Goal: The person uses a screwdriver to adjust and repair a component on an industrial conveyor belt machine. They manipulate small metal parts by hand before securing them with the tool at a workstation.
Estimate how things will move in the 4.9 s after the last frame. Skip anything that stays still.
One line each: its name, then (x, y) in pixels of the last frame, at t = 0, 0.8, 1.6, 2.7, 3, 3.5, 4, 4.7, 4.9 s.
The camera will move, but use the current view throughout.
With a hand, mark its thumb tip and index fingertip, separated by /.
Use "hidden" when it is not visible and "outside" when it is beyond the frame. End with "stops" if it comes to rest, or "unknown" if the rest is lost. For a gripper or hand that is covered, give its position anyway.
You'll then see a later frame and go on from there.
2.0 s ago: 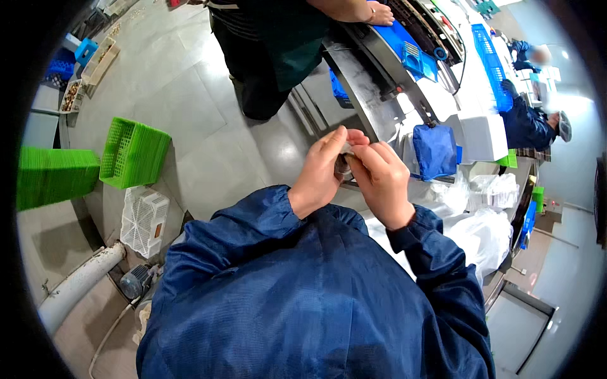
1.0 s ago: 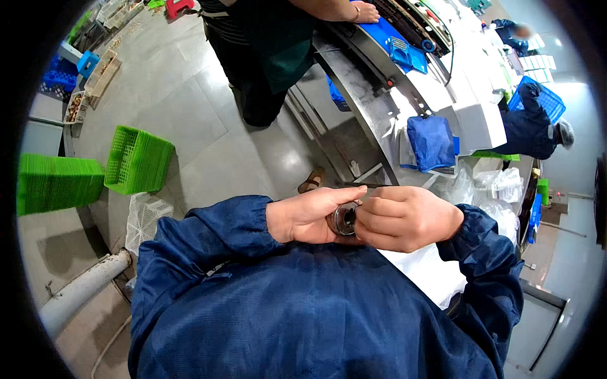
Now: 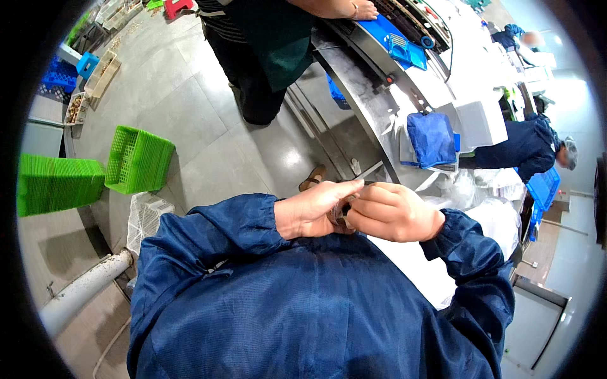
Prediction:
round metal wheel: (341, 214) (332, 159) (333, 146) (320, 169) (314, 155) (317, 147) (316, 173) (327, 174) (329, 170)
small flat metal blade: hidden (336, 150) (402, 153) hidden hidden hidden (361, 178) hidden hidden
left hand: (358, 179)/(368, 197) (335, 123)/(350, 145) (316, 112)/(360, 138) (312, 134)/(332, 162) (304, 130)/(321, 145) (310, 128)/(325, 140) (307, 141)/(340, 166) (319, 144)/(340, 171) (324, 142)/(342, 163)
right hand: (366, 224)/(355, 213) (348, 162)/(348, 154) (394, 156)/(393, 151) (327, 160)/(328, 154) (323, 145)/(324, 143) (340, 137)/(341, 138) (368, 158)/(363, 169) (335, 167)/(341, 164) (338, 161)/(342, 158)

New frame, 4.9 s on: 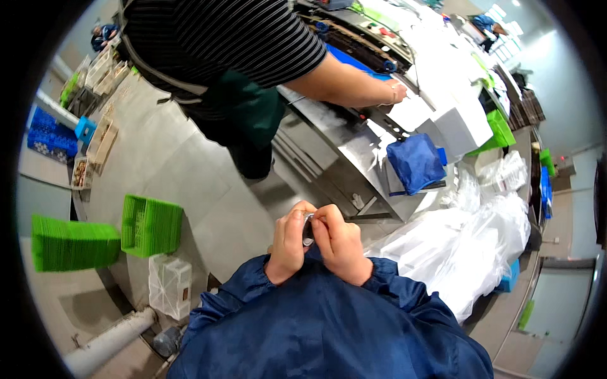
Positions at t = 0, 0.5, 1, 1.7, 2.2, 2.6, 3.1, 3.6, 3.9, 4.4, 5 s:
round metal wheel: (307, 229) (308, 186) (302, 188) (296, 204) (286, 182) (281, 194) (291, 221) (293, 225) (287, 227) (293, 234) hidden
small flat metal blade: hidden hidden hidden hidden hidden (345, 179) (311, 211) (324, 218) (335, 219) (339, 223) (344, 228)
left hand: (297, 207)/(319, 219) (300, 170)/(313, 177) (289, 168)/(315, 182) (284, 185)/(304, 193) (279, 168)/(294, 173) (267, 174)/(298, 182) (274, 197)/(306, 212) (278, 201)/(310, 224) (272, 209)/(307, 226) (272, 212)/(305, 231) (265, 232)/(288, 239)
right hand: (312, 220)/(316, 217) (317, 175)/(316, 178) (328, 183)/(329, 183) (303, 192)/(305, 194) (292, 169)/(294, 175) (346, 165)/(336, 176) (301, 208)/(306, 213) (324, 201)/(323, 213) (329, 202)/(321, 201) (297, 247)/(295, 221) (344, 213)/(332, 214)

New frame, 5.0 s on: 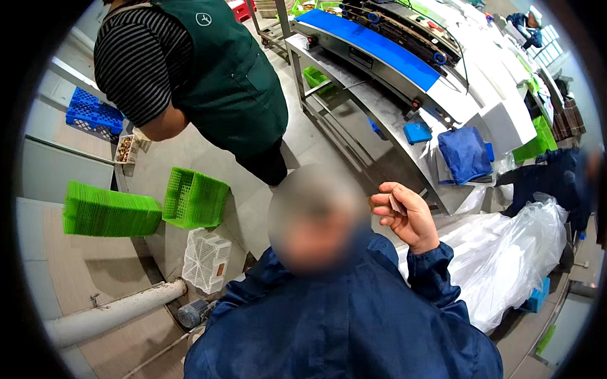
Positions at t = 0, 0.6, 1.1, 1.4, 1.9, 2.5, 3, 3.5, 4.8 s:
round metal wheel: hidden hidden hidden (336, 232) (342, 242) (335, 244) (336, 238) (338, 215) (330, 230)
small flat metal blade: (396, 204) (393, 208) (391, 212) (389, 215) hidden hidden hidden (371, 203) hidden
left hand: (318, 199)/(340, 207) (334, 213)/(348, 210) (329, 209)/(350, 230) (323, 193)/(354, 226) (337, 212)/(357, 238) (334, 213)/(346, 254) (335, 212)/(349, 233) (330, 190)/(355, 211) (322, 204)/(343, 220)
right hand: (397, 189)/(385, 189) (361, 218)/(355, 195) (353, 241)/(345, 218) (386, 204)/(372, 200) (366, 215)/(365, 211) (344, 248)/(350, 236) (336, 238)/(345, 232) (355, 209)/(365, 208) (327, 230)/(338, 226)

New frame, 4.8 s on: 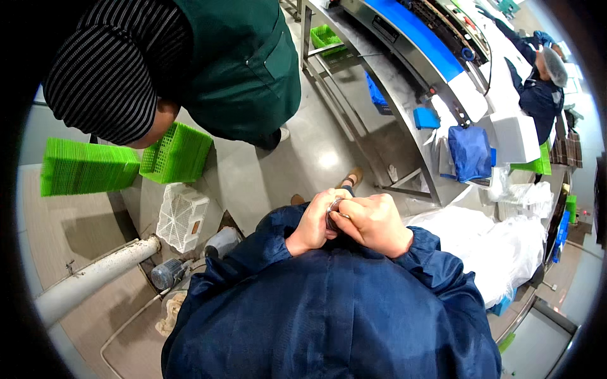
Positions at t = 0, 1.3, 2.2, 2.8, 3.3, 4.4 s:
round metal wheel: (333, 214) (390, 105) (399, 12) (400, 1) outside hidden
left hand: (328, 184)/(348, 205) (385, 83)/(392, 101) (402, 10)/(397, 8) (404, 4)/outside (404, 4)/outside (407, 0)/outside
right hand: (332, 216)/(344, 213) (397, 101)/(390, 100) (430, 37)/(429, 37) (427, 12)/(427, 12) outside outside

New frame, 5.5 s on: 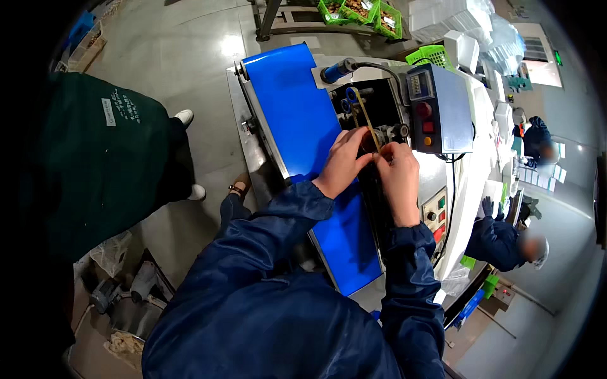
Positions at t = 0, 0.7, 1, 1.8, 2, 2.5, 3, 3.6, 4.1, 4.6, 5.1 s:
left hand: (368, 155)/(365, 126) (355, 142)/(366, 124) (356, 142)/(361, 131) (366, 154)/(369, 125) (368, 154)/(370, 128) (368, 151)/(372, 125) (370, 158)/(377, 128) (375, 156)/(374, 126) (378, 153)/(377, 122) (362, 151)/(371, 118) (364, 129)/(365, 128)
right hand: (382, 154)/(386, 150) (372, 139)/(375, 139) (371, 138)/(371, 139) (377, 171)/(386, 171) (379, 162)/(381, 160) (383, 161)/(385, 157) (387, 165)/(389, 157) (391, 164)/(392, 156) (393, 161)/(393, 154) (383, 149)/(382, 131) (384, 147)/(380, 124)

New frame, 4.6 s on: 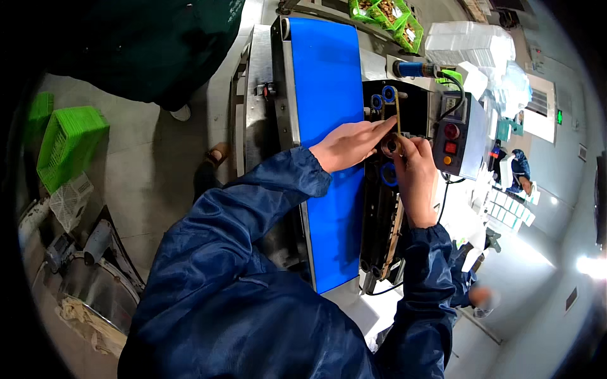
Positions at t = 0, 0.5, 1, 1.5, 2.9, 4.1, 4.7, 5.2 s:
yellow and black screwdriver: hidden hidden hidden hidden hidden (255, 228) (269, 216) (490, 181)
left hand: (375, 149)/(392, 122) (381, 130)/(381, 129) (382, 132)/(386, 124) (383, 155)/(387, 127) (341, 112)/(349, 84) (236, 221)/(241, 212) (208, 214)/(208, 226) (390, 206)/(400, 200)
right hand: (397, 153)/(401, 137) (395, 151)/(398, 129) (401, 140)/(403, 129) (402, 187)/(403, 179) (242, 214)/(242, 205) (261, 231)/(261, 220) (281, 221)/(332, 192) (529, 178)/(541, 151)

